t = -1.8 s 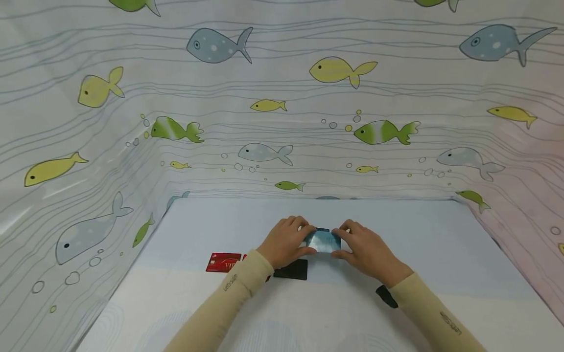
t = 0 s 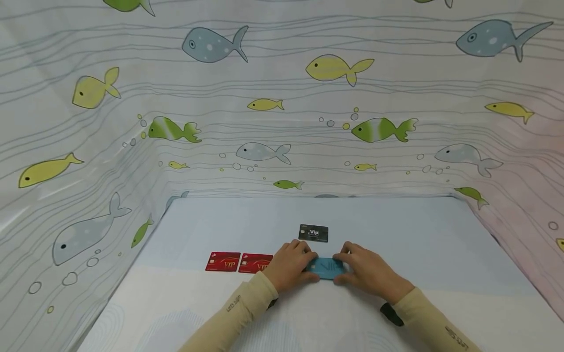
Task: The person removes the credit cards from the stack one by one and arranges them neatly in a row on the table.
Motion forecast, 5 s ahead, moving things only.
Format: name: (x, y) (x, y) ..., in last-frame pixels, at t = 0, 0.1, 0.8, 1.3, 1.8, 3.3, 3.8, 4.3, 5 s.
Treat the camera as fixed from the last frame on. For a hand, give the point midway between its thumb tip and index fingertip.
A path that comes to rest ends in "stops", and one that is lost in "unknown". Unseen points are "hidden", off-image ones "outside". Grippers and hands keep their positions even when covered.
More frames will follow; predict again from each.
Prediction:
left hand: (313, 269) (313, 270) (313, 270) (312, 270) (313, 271) (299, 241) (300, 231) stops
right hand: (330, 272) (329, 273) (330, 273) (329, 274) (330, 274) (330, 256) (326, 247) (319, 237) (316, 236)

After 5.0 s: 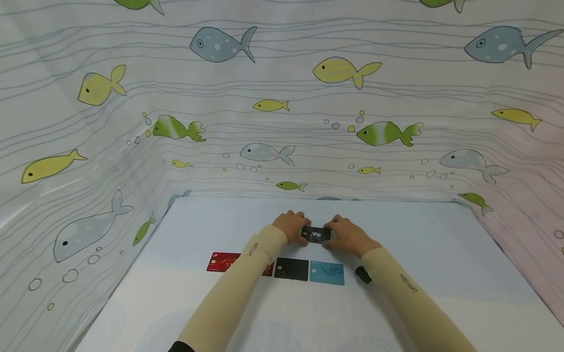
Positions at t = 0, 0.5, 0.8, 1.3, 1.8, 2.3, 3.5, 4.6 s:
black card with white Vip lettering: (316, 235) (316, 235) (315, 235) (316, 236) (316, 236) (321, 237) (337, 243) (356, 250)
left hand: (304, 234) (303, 237) (304, 237) (304, 236) (304, 237) (309, 238) (322, 244) (340, 250)
right hand: (319, 238) (319, 238) (319, 239) (319, 239) (318, 239) (323, 241) (340, 246) (359, 253)

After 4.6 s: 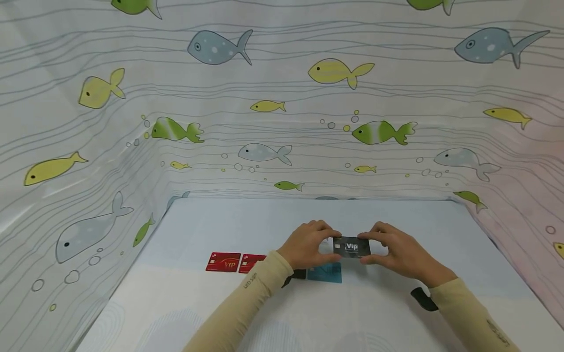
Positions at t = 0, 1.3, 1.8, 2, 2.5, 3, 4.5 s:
black card with white Vip lettering: (352, 247) (361, 269) (360, 272) stops
left hand: (336, 248) (347, 270) (346, 275) stops
right hand: (355, 251) (365, 271) (364, 276) stops

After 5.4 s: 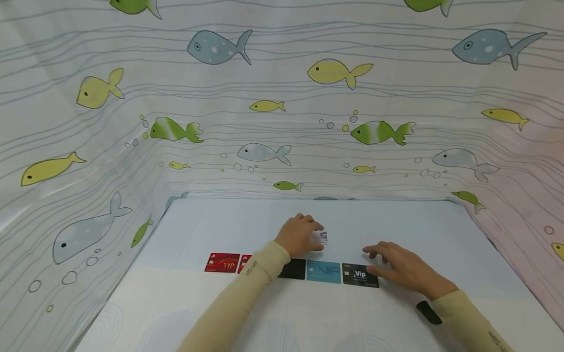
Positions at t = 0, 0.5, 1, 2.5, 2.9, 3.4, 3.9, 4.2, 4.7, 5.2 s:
left hand: (319, 240) (300, 232) (299, 234) stops
right hand: (361, 261) (352, 253) (336, 244) (316, 238) stops

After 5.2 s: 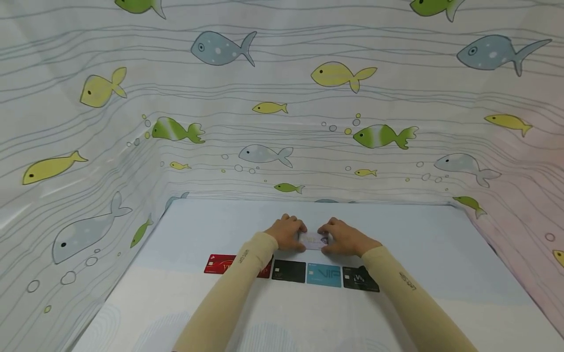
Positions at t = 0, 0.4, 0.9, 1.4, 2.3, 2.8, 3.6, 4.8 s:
white card with purple emblem: (314, 241) (314, 241) (315, 241) (329, 241) (368, 244) (394, 256) (410, 273) (401, 282)
left hand: (300, 240) (300, 241) (302, 241) (315, 242) (353, 244) (377, 254) (393, 273) (384, 283)
right hand: (315, 243) (315, 242) (317, 243) (332, 244) (372, 248) (398, 260) (416, 277) (404, 285)

